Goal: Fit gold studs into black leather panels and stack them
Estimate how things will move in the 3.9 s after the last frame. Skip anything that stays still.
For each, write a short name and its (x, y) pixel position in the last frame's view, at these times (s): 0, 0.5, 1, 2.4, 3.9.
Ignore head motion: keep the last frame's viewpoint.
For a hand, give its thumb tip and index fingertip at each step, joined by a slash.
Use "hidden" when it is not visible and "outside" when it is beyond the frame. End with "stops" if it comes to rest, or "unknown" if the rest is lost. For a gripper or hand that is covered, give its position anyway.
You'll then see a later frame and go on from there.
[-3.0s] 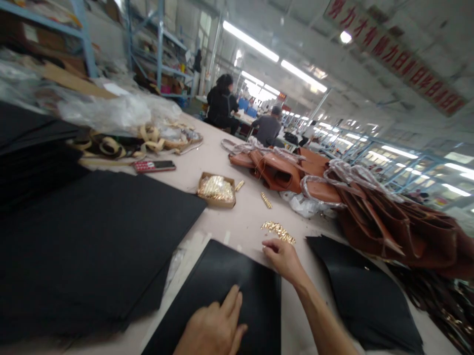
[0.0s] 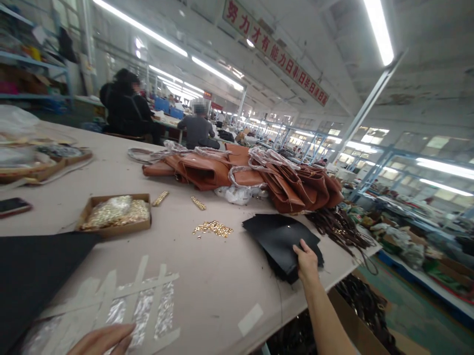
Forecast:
right hand: (293, 241)/(299, 239) (257, 249)/(261, 229) (250, 231)/(259, 219) outside unknown

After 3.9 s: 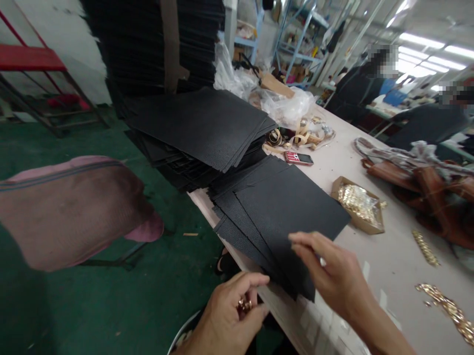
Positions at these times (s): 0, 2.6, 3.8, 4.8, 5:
black leather panel: (290, 212) (361, 332) outside (342, 339) (345, 322)
small gold stud: hidden hidden (398, 336) (374, 320) (382, 321)
left hand: (260, 306)/(269, 285) outside/(413, 334) outside/(384, 352) outside/(381, 348) (361, 354)/(370, 343)
right hand: (295, 249)/(288, 247) (415, 315)/(407, 302) (403, 346)/(397, 333) (379, 329)/(385, 325) (380, 327)/(383, 321)

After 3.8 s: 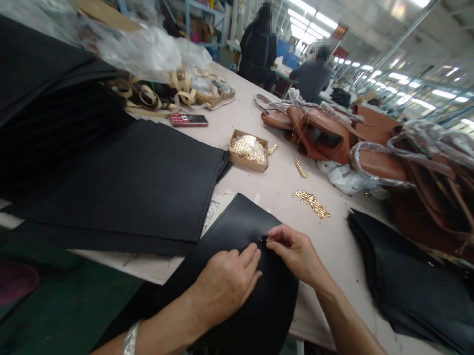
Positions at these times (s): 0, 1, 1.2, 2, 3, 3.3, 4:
black leather panel: (233, 281) (236, 263) (245, 250) (247, 293) (318, 276) (434, 276) (430, 284)
small gold stud: (267, 239) (256, 238) (259, 235) (263, 245) (297, 258) (403, 249) (426, 261)
left hand: (257, 273)/(261, 255) (252, 268)/(259, 253) (249, 267)/(258, 254) (258, 267)/(262, 256) unknown
right hand: (269, 243)/(268, 237) (260, 241)/(262, 236) (260, 239)/(262, 234) outside/(284, 345) (361, 305)/(354, 287) (463, 290)/(463, 290) outside

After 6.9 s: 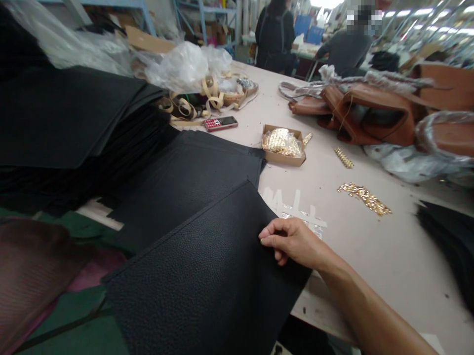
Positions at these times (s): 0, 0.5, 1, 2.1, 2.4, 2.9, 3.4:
black leather panel: (207, 281) (225, 241) (311, 262) (303, 269) (296, 275) (296, 270) (291, 262)
small gold stud: hidden hidden hidden (332, 194) (305, 231) (303, 234) (304, 235)
right hand: (262, 241)/(262, 241) (268, 231)/(276, 227) (335, 212)/(329, 205) (334, 198)/(328, 198) (309, 234)/(304, 237) stops

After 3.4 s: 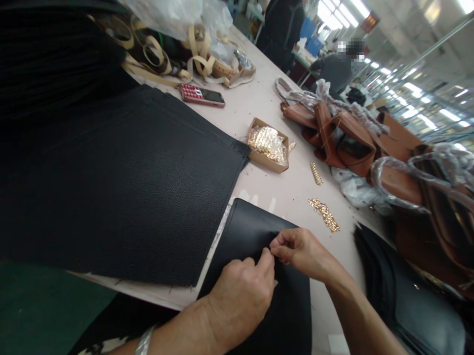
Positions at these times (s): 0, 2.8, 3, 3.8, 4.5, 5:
black leather panel: (256, 286) hidden (407, 304) stops
handful of gold studs: hidden (288, 334) (279, 334) (211, 339) (124, 354) outside
left hand: (272, 280)/(274, 258) (286, 336)/(298, 286) (282, 342)/(292, 280) (220, 336)/(235, 272) outside/(139, 288) outside/(120, 265)

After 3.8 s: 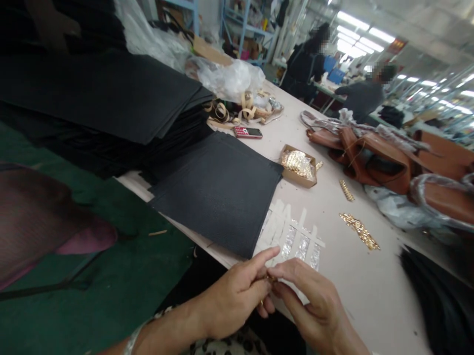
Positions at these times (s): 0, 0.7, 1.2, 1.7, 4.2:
black leather panel: (222, 192) (222, 192) (222, 192) (222, 192) (221, 256)
handful of gold studs: (270, 279) (227, 271) (195, 265) hidden hidden
left hand: (275, 280)/(280, 250) (224, 292)/(235, 235) (198, 264)/(213, 232) (189, 267)/(207, 229) unknown
right hand: (281, 287)/(267, 278) (237, 284)/(235, 291) (197, 269)/(191, 268) (204, 270)/(182, 265) (265, 243)/(266, 239)

